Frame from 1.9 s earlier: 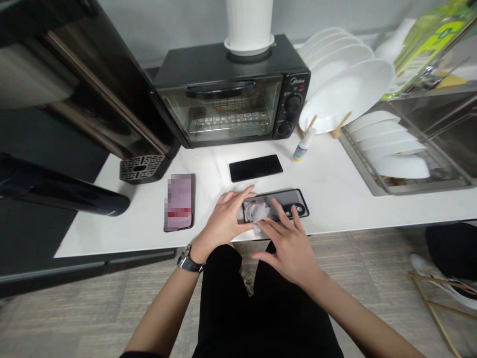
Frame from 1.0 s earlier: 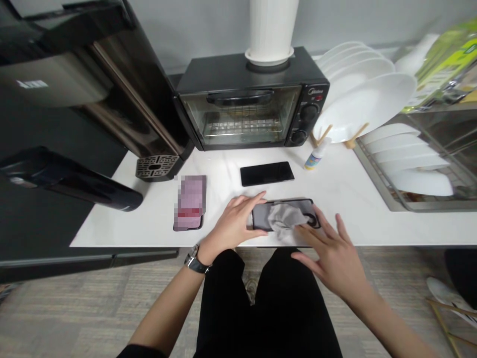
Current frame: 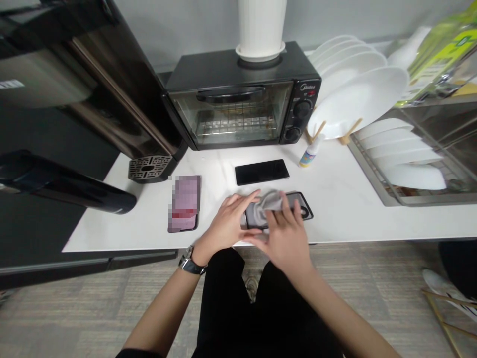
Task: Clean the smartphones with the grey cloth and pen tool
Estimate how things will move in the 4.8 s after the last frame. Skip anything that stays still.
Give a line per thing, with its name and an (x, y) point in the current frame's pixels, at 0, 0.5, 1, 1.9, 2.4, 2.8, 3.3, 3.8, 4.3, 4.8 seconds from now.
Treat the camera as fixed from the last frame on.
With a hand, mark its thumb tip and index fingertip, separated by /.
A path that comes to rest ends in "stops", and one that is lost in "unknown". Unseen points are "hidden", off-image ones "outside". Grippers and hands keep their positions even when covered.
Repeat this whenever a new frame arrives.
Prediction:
grey cleaning cloth: (267, 206) (299, 209) (260, 215) (257, 217) (284, 207) (260, 217) (277, 209) (271, 221) (259, 212) (290, 218)
right hand: (243, 238)/(263, 215) (295, 241)/(301, 220) (247, 259)/(256, 232) (246, 258)/(255, 230) (267, 229)/(281, 215) (254, 255)/(262, 230) (259, 227)/(275, 208) (273, 249)/(279, 227) (239, 232)/(259, 209) (288, 239)/(293, 218)

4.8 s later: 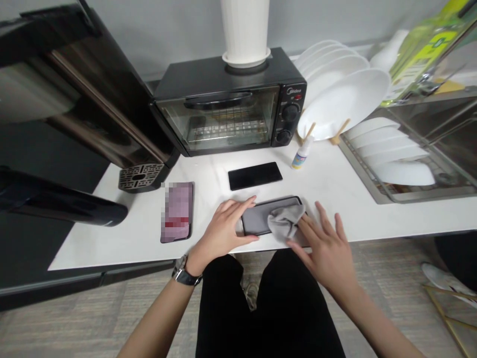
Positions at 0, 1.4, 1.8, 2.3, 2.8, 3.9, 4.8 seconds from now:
grey cleaning cloth: (285, 222) (248, 218) (283, 216) (259, 215) (251, 218) (287, 202) (281, 208)
left hand: (258, 238)/(258, 197) (251, 231)/(256, 196) (257, 236)/(256, 195) (259, 238)/(255, 194) (254, 232)/(255, 195) (257, 236)/(255, 193) (257, 236)/(255, 193)
right hand: (284, 244)/(289, 222) (221, 260)/(242, 225) (279, 238)/(290, 215) (245, 235)/(263, 207) (236, 257)/(244, 224) (279, 231)/(288, 209) (288, 223)/(290, 210)

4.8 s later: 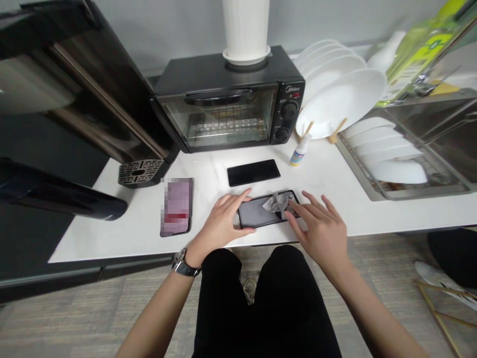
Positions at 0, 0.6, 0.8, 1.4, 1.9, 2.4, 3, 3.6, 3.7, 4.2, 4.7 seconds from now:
grey cleaning cloth: (278, 204) (263, 215) (287, 199) (260, 214) (244, 213) (285, 201) (290, 202) (274, 205) (290, 198) (285, 212) (259, 217)
right hand: (285, 218)/(287, 206) (265, 248)/(268, 216) (268, 228)/(285, 197) (260, 251)/(264, 219) (224, 243)/(244, 209) (274, 225)/(284, 200) (281, 223)/(287, 201) (273, 230)/(277, 207) (275, 222)/(285, 200) (278, 234)/(282, 210) (253, 247)/(259, 218)

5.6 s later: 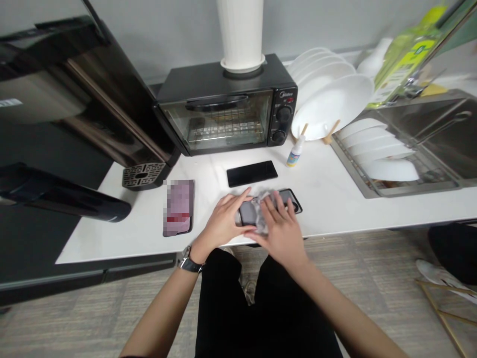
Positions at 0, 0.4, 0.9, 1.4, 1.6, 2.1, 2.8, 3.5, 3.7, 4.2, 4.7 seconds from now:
grey cleaning cloth: (262, 208) (280, 198) (285, 197) (283, 201) (285, 200) (268, 197) (242, 213) (266, 207) (274, 206) (251, 214) (255, 213)
left hand: (254, 227)/(253, 187) (256, 228)/(253, 186) (256, 227)/(254, 186) (255, 225)/(254, 191) (255, 223)/(251, 198) (247, 210)/(250, 207) (242, 214)/(248, 217) (240, 215)/(247, 217) (248, 209)/(252, 207) (242, 213)/(249, 214) (239, 214)/(243, 220)
right hand: (246, 235)/(259, 204) (268, 224)/(279, 199) (272, 222)/(280, 199) (291, 214)/(288, 203) (298, 206)/(291, 205) (268, 205)/(263, 200) (239, 223)/(247, 199) (232, 218)/(227, 201) (270, 193)/(272, 185) (246, 204)/(251, 189) (223, 215)/(225, 195)

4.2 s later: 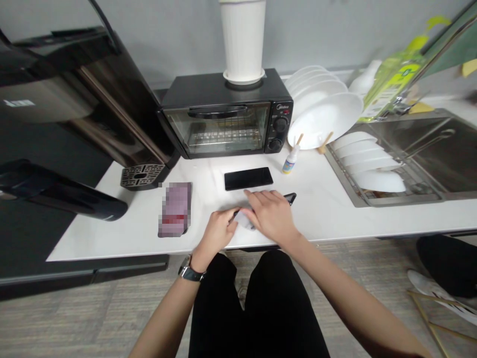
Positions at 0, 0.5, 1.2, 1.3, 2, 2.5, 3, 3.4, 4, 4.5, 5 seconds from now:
grey cleaning cloth: (245, 219) (249, 217) (253, 216) (269, 208) (249, 214) (234, 218) (259, 216) (251, 211) (250, 208) (230, 215) (244, 213)
grey smartphone in black-edged case: (263, 207) (264, 210) (252, 209) (259, 209) (270, 210) (267, 211) (254, 216) (264, 210) (263, 208) (268, 211) (266, 212)
left hand: (237, 217)/(243, 218) (233, 219)/(237, 224) (240, 214)/(244, 216) (243, 213)/(246, 213) (234, 219)/(240, 224) (235, 219)/(239, 224) (242, 217)/(247, 218) (237, 218)/(242, 222) (239, 217)/(241, 223) (234, 220)/(236, 228) (229, 221)/(232, 229)
right hand: (241, 208)/(246, 195) (218, 218)/(220, 199) (255, 199)/(255, 190) (266, 192)/(263, 189) (231, 209)/(232, 196) (238, 205)/(239, 196) (264, 199)/(262, 202) (255, 203)/(257, 203) (253, 202)/(255, 200) (236, 212)/(237, 199) (220, 213)/(223, 201)

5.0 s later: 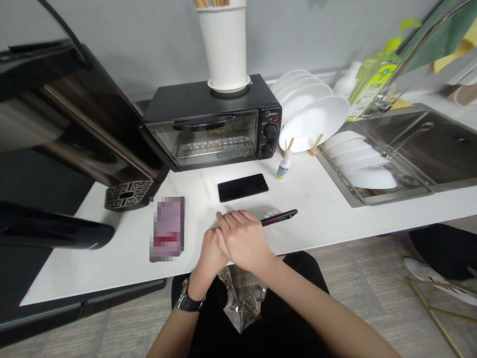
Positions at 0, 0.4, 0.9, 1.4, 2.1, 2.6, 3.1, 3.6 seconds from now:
grey cleaning cloth: (243, 226) (254, 223) (270, 218) (263, 219) (268, 221) (247, 223) (259, 221) (273, 218)
grey smartphone in black-edged case: (265, 221) (256, 224) (262, 223) (257, 225) (262, 225) (265, 218) (266, 221) (258, 225)
left hand: (228, 235)/(232, 243) (238, 230)/(244, 231) (242, 228)/(246, 228) (241, 230)/(247, 230) (243, 230)/(249, 228) (236, 232)/(240, 236) (230, 235)/(233, 245) (247, 229)/(248, 232)
right hand: (218, 229)/(220, 215) (254, 210)/(253, 215) (272, 203)/(268, 208) (266, 206)/(263, 206) (271, 205)/(271, 213) (252, 212)/(259, 220) (223, 227)/(231, 231) (280, 199)/(265, 211)

